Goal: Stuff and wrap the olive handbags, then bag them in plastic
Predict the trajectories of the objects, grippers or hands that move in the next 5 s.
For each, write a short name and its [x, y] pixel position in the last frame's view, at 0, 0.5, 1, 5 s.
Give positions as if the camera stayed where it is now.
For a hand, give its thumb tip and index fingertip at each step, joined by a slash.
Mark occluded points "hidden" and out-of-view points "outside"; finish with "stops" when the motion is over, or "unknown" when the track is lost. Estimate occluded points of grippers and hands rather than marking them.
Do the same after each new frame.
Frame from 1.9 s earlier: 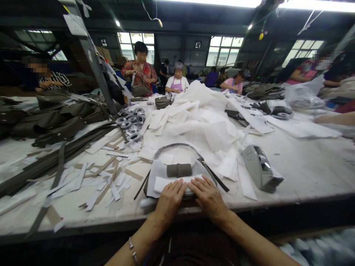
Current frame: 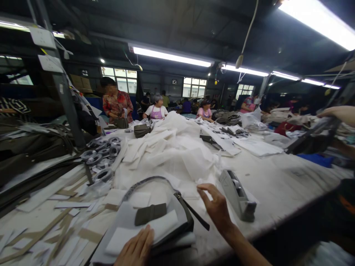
olive handbag: [149, 224] [135, 216] [123, 208] hidden
white foam roll: [164, 247] [140, 231] [118, 217] hidden
right hand: [197, 195]/[194, 194] [198, 192]/[197, 194] [193, 177]/[193, 180] [216, 164]/[219, 164]

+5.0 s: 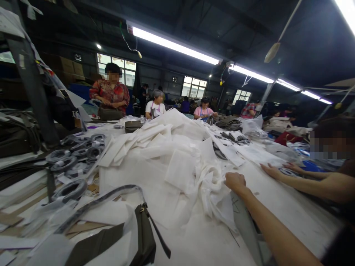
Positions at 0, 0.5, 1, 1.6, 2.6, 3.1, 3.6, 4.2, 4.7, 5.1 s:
thin translucent wrapping strip: [223, 199] [219, 210] [223, 236] outside outside outside outside [155, 224] outside outside
right hand: [223, 180]/[227, 180] [220, 192]/[223, 194] [214, 203]/[217, 210] [124, 222]/[124, 199] unknown

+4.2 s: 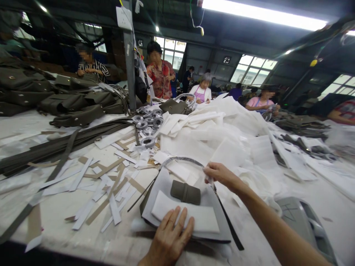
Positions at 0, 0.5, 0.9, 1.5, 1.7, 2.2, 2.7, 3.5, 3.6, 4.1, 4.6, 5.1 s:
white foam roll: [180, 233] [181, 233] [181, 237] [183, 240] [182, 240] [177, 233] [184, 239] stops
thin translucent wrapping strip: [210, 181] [206, 220] [217, 214] [204, 179] [197, 186] [202, 209] [205, 225] [207, 224] [208, 223] [204, 214] [203, 209] [205, 211]
left hand: [186, 235]/[193, 220] [189, 235]/[195, 221] [189, 232]/[197, 220] [194, 237]/[201, 225] [194, 237]/[201, 225] [192, 236]/[200, 223] [191, 237]/[207, 230] [190, 236]/[204, 230] [193, 238]/[204, 230] [195, 240]/[203, 230] [191, 236]/[201, 231] [198, 243]/[204, 238]
right hand: [204, 172]/[206, 179] [208, 240]/[214, 257] [229, 242]/[231, 259] [207, 189]/[204, 171] [193, 189]/[193, 180] [214, 223]/[202, 217] outside outside outside/[203, 261] [209, 188]/[206, 189] [212, 240]/[203, 231] [212, 252]/[205, 248]

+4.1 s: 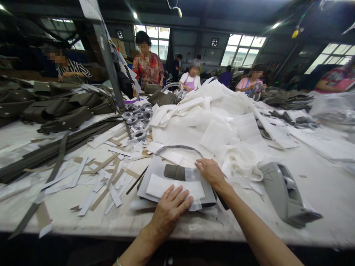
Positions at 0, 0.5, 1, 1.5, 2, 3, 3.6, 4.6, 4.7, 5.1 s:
left hand: [184, 206]/[192, 198] [181, 203]/[191, 198] [187, 207]/[192, 203] [190, 205]/[190, 204] [191, 205]/[191, 203] [191, 203]/[194, 199] [188, 207]/[195, 203] [179, 210]/[194, 200] [180, 213]/[194, 202] [190, 201]/[190, 203]
right hand: [197, 166]/[195, 167] [199, 203]/[191, 198] [199, 211]/[192, 209] [202, 238]/[192, 231] [207, 249]/[196, 234] [204, 229]/[197, 224] [205, 224]/[191, 224] unknown

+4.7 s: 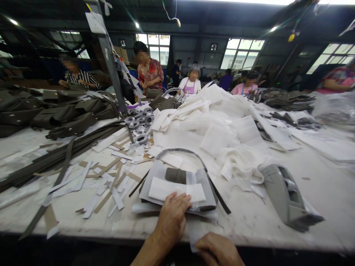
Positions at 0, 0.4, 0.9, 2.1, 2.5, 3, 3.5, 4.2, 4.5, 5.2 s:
olive handbag: [176, 186] [175, 186] [175, 186] [175, 186] [174, 187] [176, 188] [176, 187] [174, 188] [183, 191] [183, 193]
white foam roll: [174, 211] [171, 210] [172, 210] [174, 213] [166, 213] [173, 208] [172, 210] hidden hidden hidden
thin translucent wrapping strip: [193, 191] [192, 187] [191, 186] [193, 186] [192, 186] [192, 186] [192, 186] [189, 183] [197, 181] [199, 185]
piece of clear tape: hidden hidden hidden hidden [309, 243] [193, 194] [189, 178] hidden hidden hidden
left hand: [180, 217]/[194, 206] [190, 204]/[191, 206] [190, 202]/[194, 202] [191, 210]/[198, 202] [191, 211]/[199, 203] [195, 214]/[199, 203] [195, 213]/[197, 201] [161, 204]/[164, 190] [170, 225]/[173, 200] [166, 215]/[173, 203]
right hand: [200, 246]/[197, 248] [190, 188]/[191, 191] [192, 189]/[192, 191] unknown

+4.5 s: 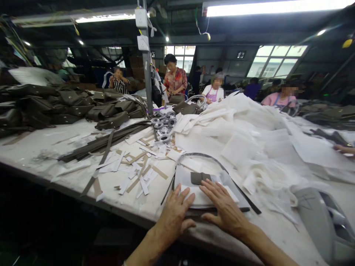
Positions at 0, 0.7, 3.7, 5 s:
olive handbag: [203, 190] [203, 192] [197, 182] [186, 169]
white foam roll: hidden hidden [202, 191] [188, 170]
thin translucent wrapping strip: [218, 183] [220, 188] [203, 178] [183, 167]
thin translucent wrapping strip: hidden hidden [263, 195] [229, 223]
left hand: [188, 218]/[194, 195] [187, 207]/[193, 198] [172, 196]/[174, 185] [168, 190]/[165, 182]
right hand: [208, 212]/[200, 190] [208, 208]/[192, 193] [254, 201]/[252, 206] [215, 156]/[214, 154]

